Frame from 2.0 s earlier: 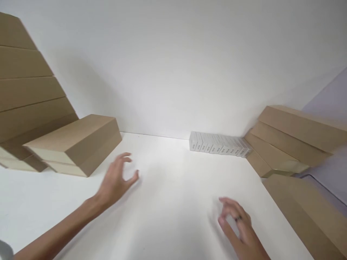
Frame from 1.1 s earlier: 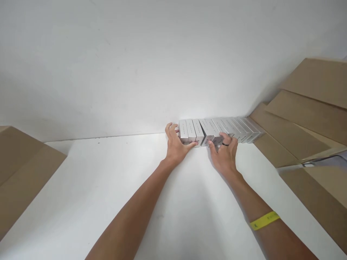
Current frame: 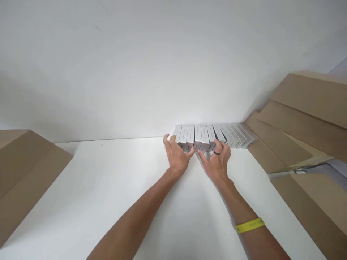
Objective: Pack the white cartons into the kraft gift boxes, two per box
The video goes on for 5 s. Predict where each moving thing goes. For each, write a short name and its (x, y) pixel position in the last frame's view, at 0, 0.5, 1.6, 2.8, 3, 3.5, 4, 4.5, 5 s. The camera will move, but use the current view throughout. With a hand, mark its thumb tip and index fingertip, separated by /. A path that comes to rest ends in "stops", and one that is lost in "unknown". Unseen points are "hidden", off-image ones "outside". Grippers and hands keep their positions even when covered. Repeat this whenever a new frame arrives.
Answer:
bunch of four white cartons: (185, 136) hidden (182, 137) (180, 139) (181, 158) outside outside outside outside
bunch of four white cartons: (207, 137) (209, 138) (215, 137) (213, 135) (212, 150) outside hidden hidden hidden
right hand: (200, 150)/(215, 140) (198, 151)/(218, 140) (200, 147)/(218, 138) (203, 137)/(216, 131) (207, 151)/(217, 141) outside/(207, 223) outside/(205, 257) outside/(207, 255) outside/(214, 253)

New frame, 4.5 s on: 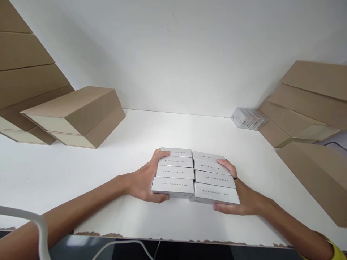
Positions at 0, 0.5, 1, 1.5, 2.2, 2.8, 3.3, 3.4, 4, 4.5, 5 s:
bunch of four white cartons: (174, 174) (152, 160) (133, 122) (131, 128) (130, 133) (126, 146) (122, 152) stops
bunch of four white cartons: (214, 178) (216, 179) (217, 180) (218, 181) (216, 179) (218, 191) (219, 195) (219, 197) (210, 192) (207, 188) (206, 179)
left hand: (164, 199)/(172, 153) (144, 177)/(152, 131) (134, 135)/(139, 111) (128, 142)/(133, 123) (127, 150)/(135, 136) (124, 161)/(130, 158) (116, 171)/(123, 172) (118, 176)/(124, 182) (190, 224)/(201, 169) (191, 221)/(200, 167) (190, 209)/(200, 162)
right hand: (215, 206)/(217, 160) (221, 202)/(221, 159) (220, 198)/(222, 159) (220, 197)/(223, 160) (220, 192)/(221, 157) (227, 210)/(225, 166) (227, 212)/(227, 170) (227, 211)/(227, 170) (213, 228)/(216, 166) (209, 223)/(212, 161) (208, 210)/(213, 154)

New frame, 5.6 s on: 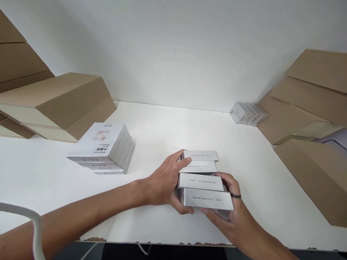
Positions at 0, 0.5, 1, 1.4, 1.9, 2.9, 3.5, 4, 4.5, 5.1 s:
bunch of four white cartons: (203, 180) (203, 183) (206, 187) (210, 181) (220, 177) (216, 178) (213, 181) (212, 179) (214, 175) (210, 164)
left hand: (190, 216)/(196, 159) (187, 222)/(192, 160) (185, 235)/(194, 171) (184, 181)/(190, 161) (189, 174)/(192, 158) (201, 226)/(201, 153) (195, 216)/(211, 162) (203, 220)/(210, 155) (198, 218)/(209, 160) (202, 185)/(202, 153)
right hand: (205, 204)/(214, 177) (205, 209)/(205, 179) (210, 219)/(208, 185) (217, 207)/(219, 179) (245, 201)/(248, 168) (234, 214)/(235, 163) (221, 222)/(221, 152) (216, 219)/(218, 152) (221, 201)/(228, 162) (255, 187)/(253, 167)

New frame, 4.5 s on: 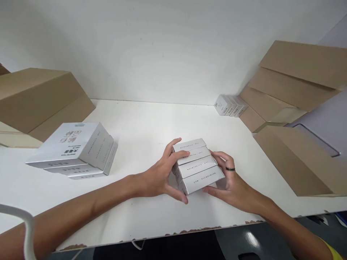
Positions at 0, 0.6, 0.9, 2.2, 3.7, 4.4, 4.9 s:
bunch of four white cartons: (197, 166) (194, 156) (194, 155) (187, 156) (186, 155) (190, 164) (185, 165)
left hand: (183, 209)/(191, 152) (186, 176)/(185, 146) (186, 176)/(184, 145) (187, 172)/(174, 146) (182, 191)/(174, 140) (180, 197)/(180, 139) (175, 201)/(176, 138)
right hand: (204, 189)/(210, 152) (234, 172)/(234, 155) (230, 170)/(227, 144) (233, 184)/(231, 168) (195, 173)/(197, 156) (194, 194)/(196, 141) (189, 196)/(192, 144)

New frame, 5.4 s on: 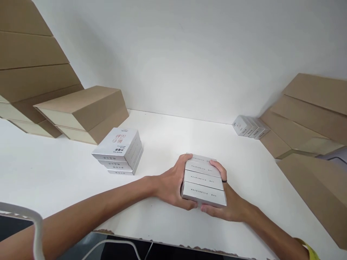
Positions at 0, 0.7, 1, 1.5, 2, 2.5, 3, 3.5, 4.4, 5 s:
bunch of four white cartons: (119, 151) (119, 151) (119, 151) (119, 151) (119, 151) (118, 154) (144, 155) (198, 161) (193, 177) (190, 170)
bunch of four white cartons: (203, 181) (203, 146) (169, 118) (147, 113) (138, 117) stops
right hand: (203, 208)/(211, 162) (203, 155)/(214, 134) (212, 154)/(215, 142) (218, 160)/(220, 151) (215, 162)/(217, 153) (205, 166)/(210, 155) (149, 198)/(167, 181) (205, 164)/(205, 161) (202, 213)/(209, 155) (194, 195)/(202, 157)

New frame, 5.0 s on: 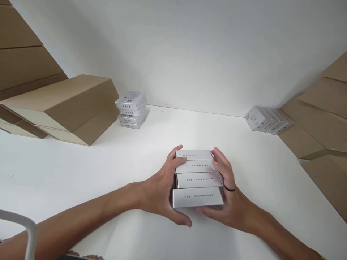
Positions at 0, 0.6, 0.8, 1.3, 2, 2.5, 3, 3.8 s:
bunch of four white cartons: (197, 178) (197, 186) (196, 189) (201, 183) (202, 174) (202, 177) (207, 187) (204, 192)
left hand: (186, 228)/(191, 158) (177, 171)/(183, 152) (179, 171)/(183, 152) (179, 196)/(180, 163) (194, 206)/(188, 180) (195, 202)/(193, 187) (194, 222)/(188, 164) (188, 226)/(190, 171)
right hand: (201, 208)/(212, 163) (214, 194)/(211, 192) (218, 198)/(212, 201) (219, 206)/(221, 188) (241, 181)/(230, 163) (193, 157)/(191, 144) (190, 145)/(194, 141) (188, 144)/(198, 153)

